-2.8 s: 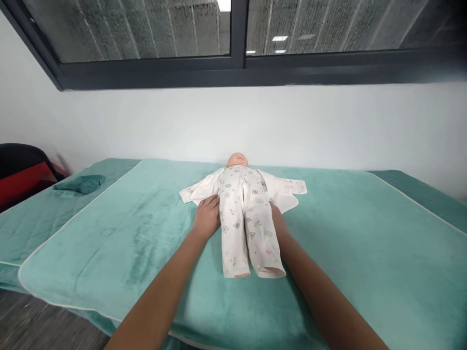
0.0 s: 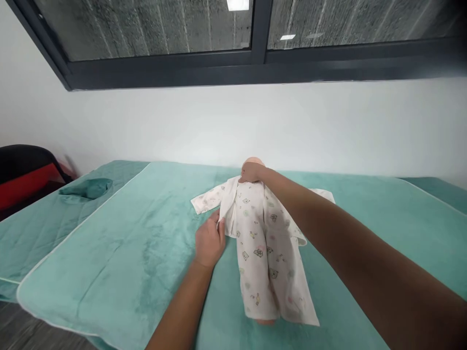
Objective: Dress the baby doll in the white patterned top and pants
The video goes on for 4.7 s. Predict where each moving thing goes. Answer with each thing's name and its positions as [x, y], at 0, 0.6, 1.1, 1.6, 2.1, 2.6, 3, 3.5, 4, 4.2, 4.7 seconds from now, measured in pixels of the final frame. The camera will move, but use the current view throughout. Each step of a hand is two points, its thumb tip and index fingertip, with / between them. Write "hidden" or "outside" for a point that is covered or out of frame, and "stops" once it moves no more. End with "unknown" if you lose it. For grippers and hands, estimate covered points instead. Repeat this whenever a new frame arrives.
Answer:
white patterned baby top: [250, 199] [256, 201] [261, 202] stops
left hand: [222, 220]/[221, 214] [252, 220]/[257, 221] [247, 191]/[251, 198] [254, 171]/[257, 172] [261, 167]/[263, 169] [260, 173]/[260, 171] [264, 171]/[260, 171] [259, 177]/[258, 167] [255, 176]/[254, 162] [255, 174]/[259, 171] [258, 180]/[259, 183]
right hand: [240, 182]/[244, 179] [269, 177]/[272, 180] [270, 179]/[270, 183] [268, 175]/[263, 174] [270, 170]/[268, 168] [269, 175]/[266, 172] [264, 178]/[263, 171] [263, 179]/[264, 172] [264, 179]/[263, 172] [267, 176]/[266, 171] [266, 183]/[268, 188]

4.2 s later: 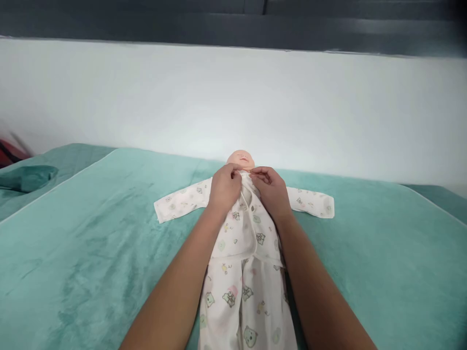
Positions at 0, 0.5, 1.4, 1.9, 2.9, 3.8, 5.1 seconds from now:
left hand: [237, 176]/[244, 171] [240, 186]/[242, 189] [248, 187]/[249, 190] [247, 194]/[247, 187] [239, 200]/[244, 202] [249, 214]/[241, 224] [242, 211]/[241, 210]
right hand: [253, 179]/[253, 173] [250, 191]/[253, 198] [253, 193]/[251, 189] [245, 200]/[247, 193] [245, 205]/[255, 215] [253, 210]/[259, 222] [253, 221]/[257, 214]

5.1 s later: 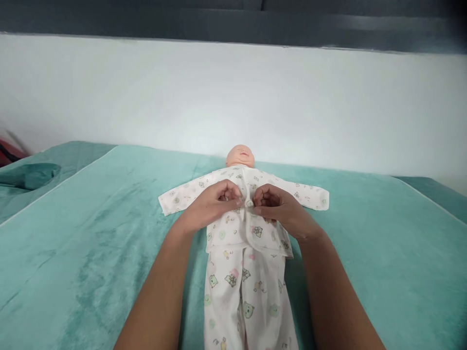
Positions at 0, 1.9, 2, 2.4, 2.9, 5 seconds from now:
left hand: [243, 200]/[242, 200] [234, 185]/[246, 170] [233, 184]/[245, 170] [236, 181]/[240, 171] [194, 198]/[192, 181] [168, 195]/[172, 183]

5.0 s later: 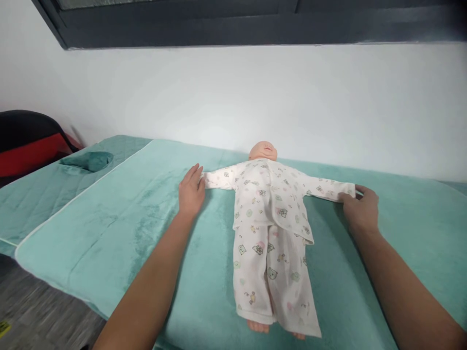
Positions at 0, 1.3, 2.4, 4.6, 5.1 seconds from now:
white patterned baby pants: [271, 272] [271, 263] stops
left hand: [201, 178]/[203, 169] [261, 334]/[257, 297] [249, 340]/[271, 327] unknown
right hand: [342, 194]/[355, 186] [295, 341]/[304, 310] [281, 348]/[281, 326] unknown

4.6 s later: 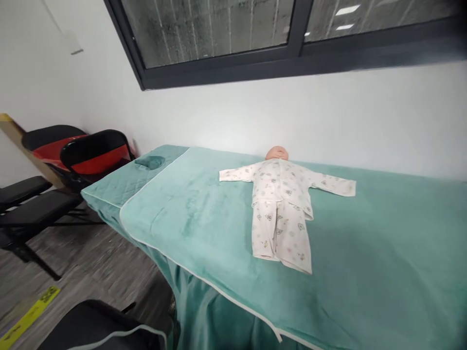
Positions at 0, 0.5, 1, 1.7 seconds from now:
white cloth with teal and pink prints: hidden hidden [360, 227] [360, 217]

